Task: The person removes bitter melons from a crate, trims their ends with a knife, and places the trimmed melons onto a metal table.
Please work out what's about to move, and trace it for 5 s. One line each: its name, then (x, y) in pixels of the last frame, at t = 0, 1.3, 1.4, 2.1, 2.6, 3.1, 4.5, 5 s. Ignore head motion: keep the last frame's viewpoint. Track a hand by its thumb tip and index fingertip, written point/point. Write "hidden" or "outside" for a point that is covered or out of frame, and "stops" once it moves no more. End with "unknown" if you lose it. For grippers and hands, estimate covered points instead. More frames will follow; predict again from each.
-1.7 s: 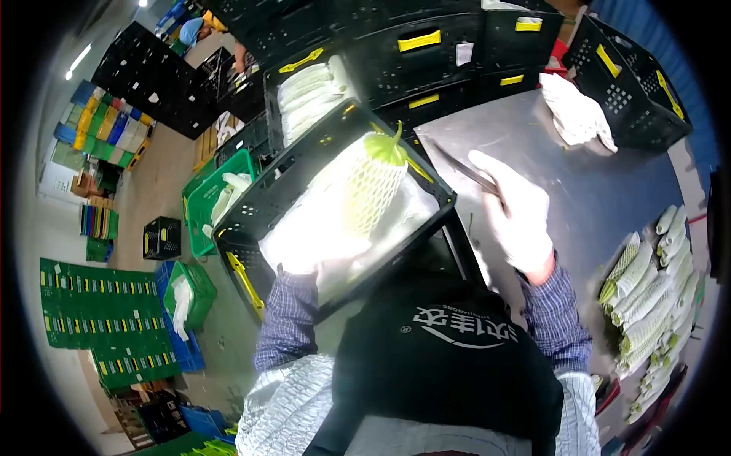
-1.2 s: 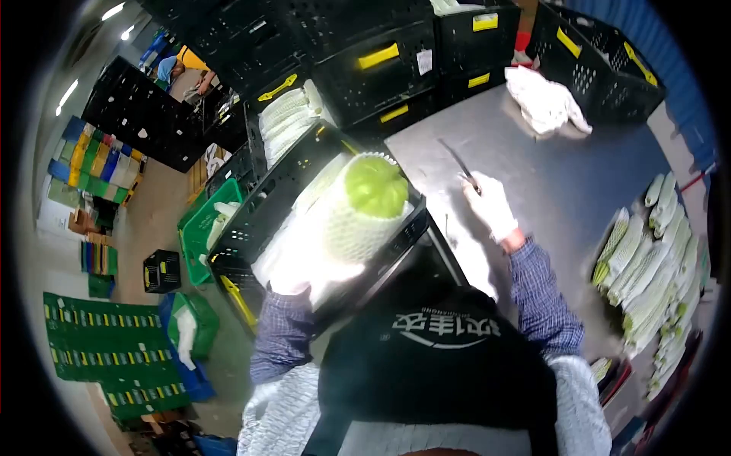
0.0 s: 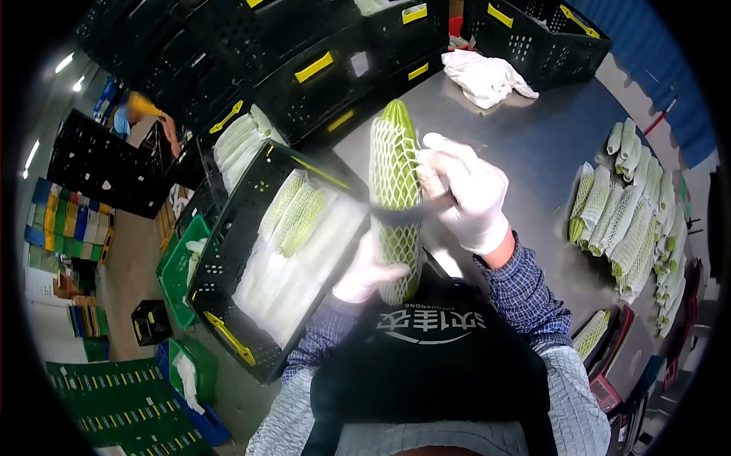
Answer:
curved knife: (409, 213) (367, 280) (377, 275) (574, 274) (569, 312) (560, 272) (384, 220) (410, 249)
bitter melon in foam net: (396, 203) (431, 192) (429, 190) (585, 269) (589, 310) (578, 322) stops
bitter melon in foam net: (304, 222) (304, 222) (304, 222) (304, 222) (307, 218) (311, 214) (382, 189) (417, 188)
left hand: (410, 270)/(415, 223) (409, 249)/(420, 213) (396, 246)/(430, 219) (530, 299)/(552, 260) (436, 196)/(439, 173) (309, 218)/(297, 211) (390, 215)/(388, 193) (428, 220)/(430, 177)
right hand: (419, 180)/(423, 165) (385, 254)/(386, 245) (403, 231)/(411, 226) (556, 284)/(579, 258) (568, 326)/(597, 321) (553, 282)/(565, 271) (400, 199)/(400, 173) (444, 237)/(418, 210)

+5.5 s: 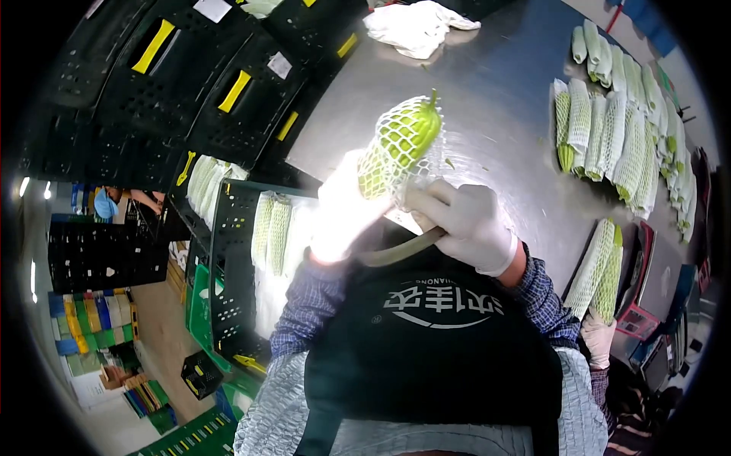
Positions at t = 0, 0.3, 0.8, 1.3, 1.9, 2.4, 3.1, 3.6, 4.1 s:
curved knife: (409, 247) (468, 151) (519, 109) (449, 129) (437, 196) (383, 294) (418, 293) (410, 276) (359, 296)
bitter melon in foam net: (394, 154) (399, 157) (412, 174) (443, 109) (407, 131) (360, 164) (367, 161) (345, 158) (271, 212)
left hand: (395, 189)/(372, 159) (392, 204)/(376, 171) (390, 212)/(379, 170) (436, 196)/(403, 112) (439, 197)/(415, 140) (370, 180)/(400, 166) (372, 200)/(409, 163) (353, 171)/(393, 154) (319, 206)/(343, 184)
right hand: (427, 219)/(412, 202) (483, 141)/(479, 107) (501, 121)/(501, 106) (428, 153)/(437, 101) (440, 155)/(435, 123) (403, 245)/(400, 234) (415, 223)/(409, 209) (410, 222)/(405, 211) (363, 268)/(347, 266)

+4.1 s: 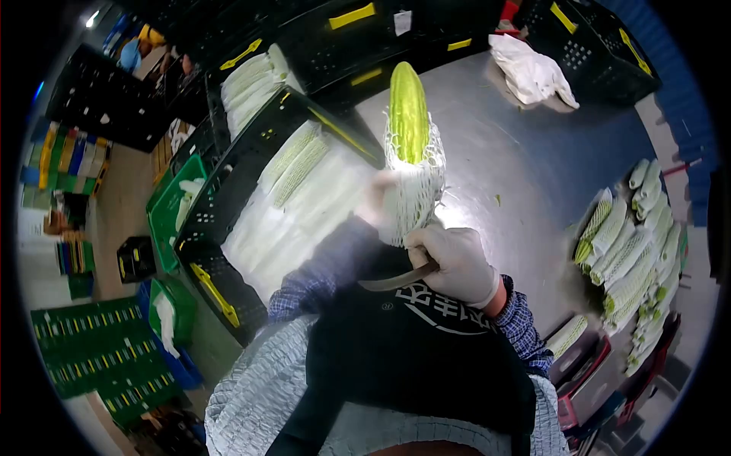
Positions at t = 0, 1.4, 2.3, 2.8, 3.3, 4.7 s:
curved knife: (405, 278) (542, 276) (565, 336) (544, 289) hidden hidden
bitter melon in foam net: (410, 157) (565, 284) (558, 355) (557, 341) stops
bitter melon in foam net: (299, 171) (299, 171) (299, 171) (306, 167) (300, 177) (460, 194)
left hand: (404, 172)/(433, 167) (537, 266)/(538, 266) (293, 143)/(296, 142) (320, 189)/(304, 163) (308, 206)/(295, 174) (443, 251)/(466, 205)
right hand: (421, 254)/(414, 244) (527, 276)/(572, 269) (559, 337)/(580, 333) (534, 292)/(551, 283) (478, 230)/(480, 199) (518, 186)/(561, 131)

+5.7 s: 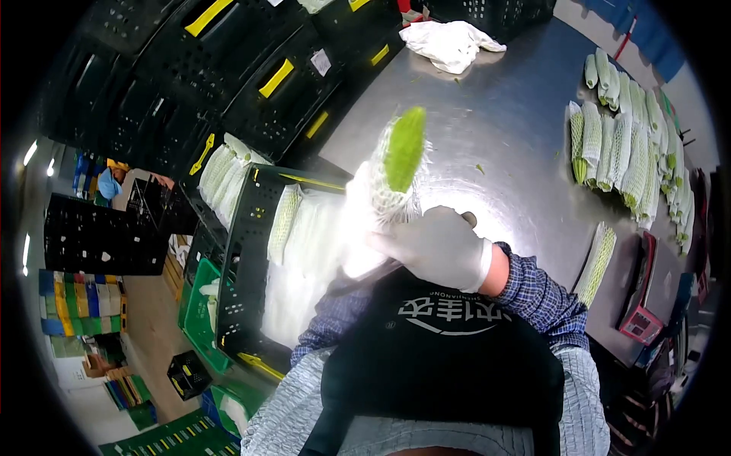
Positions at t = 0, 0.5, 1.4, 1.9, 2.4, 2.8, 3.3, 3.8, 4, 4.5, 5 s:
curved knife: (368, 277) (414, 275) (427, 191) (427, 181) (355, 273) (365, 279) (394, 227) (418, 234) (433, 237) (398, 229) (438, 152)
bitter melon in foam net: (394, 177) (412, 187) (391, 163) (386, 170) (361, 166) (321, 189) (189, 313) (207, 283) (207, 283) (207, 283) hidden
bitter melon in foam net: (283, 223) (283, 223) (283, 223) (283, 223) (283, 223) (283, 223) (283, 223) (285, 216) (290, 221) (301, 232) (336, 229)
left hand: (400, 213)/(375, 169) (379, 188)/(365, 168) (395, 184)/(353, 158) (413, 223)/(386, 177) (397, 225)/(364, 189) (326, 235)/(312, 216) (176, 308)/(180, 308) (292, 229)/(273, 221) (296, 231)/(278, 219) (311, 249)/(288, 228) (348, 252)/(322, 219)
right hand: (406, 246)/(370, 236) (429, 234)/(409, 226) (386, 194)/(411, 149) (393, 179)/(395, 127) (369, 223)/(355, 216) (353, 228)/(330, 211) (380, 216)/(365, 203) (412, 220)/(405, 213) (432, 223)/(424, 213) (404, 215)/(393, 202) (430, 150)/(423, 122)

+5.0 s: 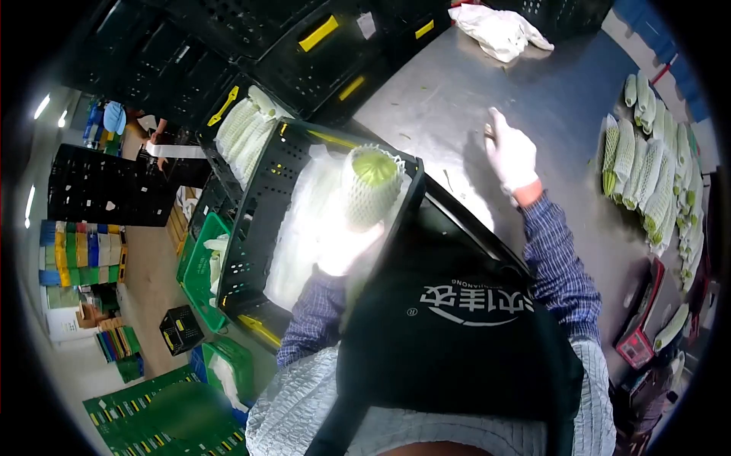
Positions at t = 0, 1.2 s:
curved knife: (490, 135) (509, 142)
bitter melon in foam net: (368, 196) (448, 169)
left hand: (382, 223)/(357, 184) (447, 157)/(463, 143)
right hand: (481, 131)/(479, 102) (508, 190)/(475, 156)

